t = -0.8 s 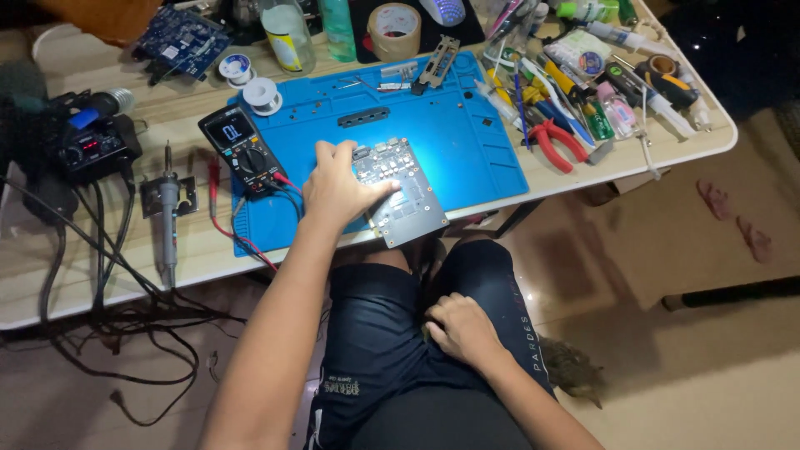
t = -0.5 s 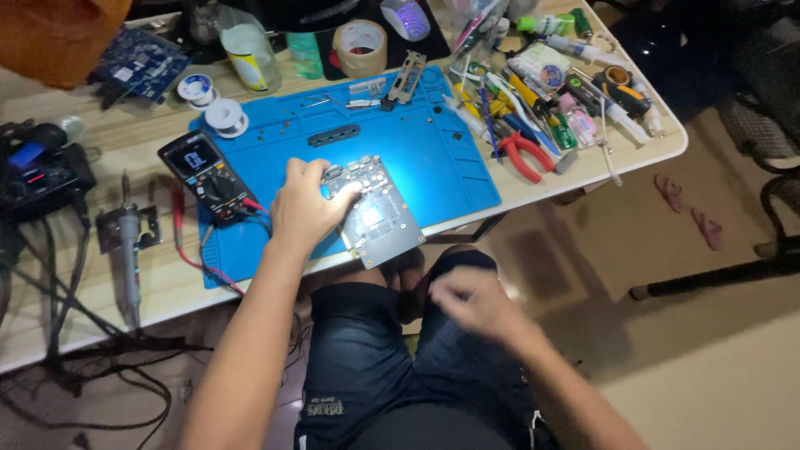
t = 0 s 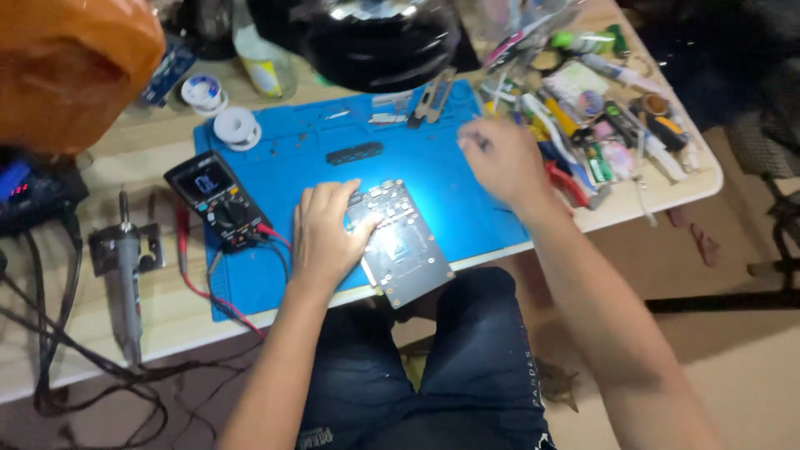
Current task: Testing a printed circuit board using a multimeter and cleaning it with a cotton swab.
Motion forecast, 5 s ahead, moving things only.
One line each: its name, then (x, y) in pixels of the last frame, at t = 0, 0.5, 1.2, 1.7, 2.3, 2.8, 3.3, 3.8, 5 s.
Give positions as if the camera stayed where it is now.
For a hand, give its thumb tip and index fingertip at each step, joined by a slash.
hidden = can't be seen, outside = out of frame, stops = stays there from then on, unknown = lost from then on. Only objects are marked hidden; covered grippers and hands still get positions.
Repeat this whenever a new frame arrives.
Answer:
graphics card circuit board: (399, 244) (396, 250) (400, 219) (396, 216) stops
red multimeter probe: (182, 229) (182, 229) (182, 229) (182, 229) (182, 229) (182, 229) (182, 229) (182, 229) (189, 315)
black multimeter probe: (216, 260) (216, 260) (216, 260) (216, 260) (216, 260) (216, 260) (216, 260) (216, 260) (198, 312)
left hand: (379, 223)/(360, 186) (372, 224)/(355, 186) (364, 211)/(336, 174) (338, 195)/(335, 171) (332, 203)/(331, 171) (336, 201)/(334, 183) (328, 254)/(328, 241) (267, 351)/(259, 355) (214, 347)/(199, 337)
right hand: (465, 144)/(459, 137) (435, 220)/(431, 218) (449, 205)/(438, 190) (449, 192)/(439, 178) (448, 205)/(452, 176) (452, 198)/(450, 184) (465, 203)/(458, 198) (466, 206)/(460, 204) (472, 209)/(466, 208)

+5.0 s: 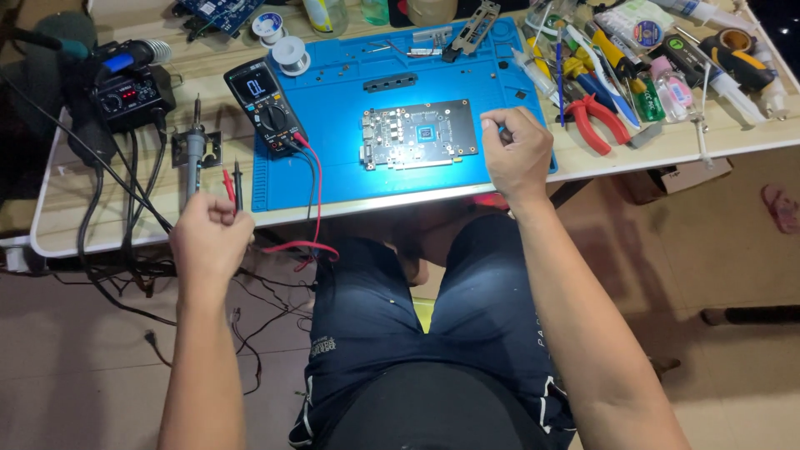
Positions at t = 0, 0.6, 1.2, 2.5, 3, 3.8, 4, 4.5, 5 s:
red multimeter probe: (230, 190) (414, 259) (400, 267) (395, 216) (433, 265) (333, 268) (342, 239) (417, 309) (326, 255)
black multimeter probe: (238, 190) (424, 260) (413, 252) (442, 237) (430, 230) (601, 214) (501, 262) (458, 248) (627, 175)
left hand: (246, 219)/(236, 210) (417, 314)/(404, 311) (402, 290)/(411, 288) (411, 233)/(408, 212) (419, 287)/(443, 266) (333, 282)/(344, 276) (349, 258)/(360, 249) (406, 334)/(432, 320) (342, 275)/(347, 275)
right hand: (489, 120)/(483, 117) (408, 293)/(400, 267) (406, 277)/(398, 250) (444, 254)/(458, 205) (449, 228)/(425, 214) (607, 219)/(589, 206) (504, 258)/(514, 215) (459, 258)/(446, 254) (618, 169)/(627, 150)

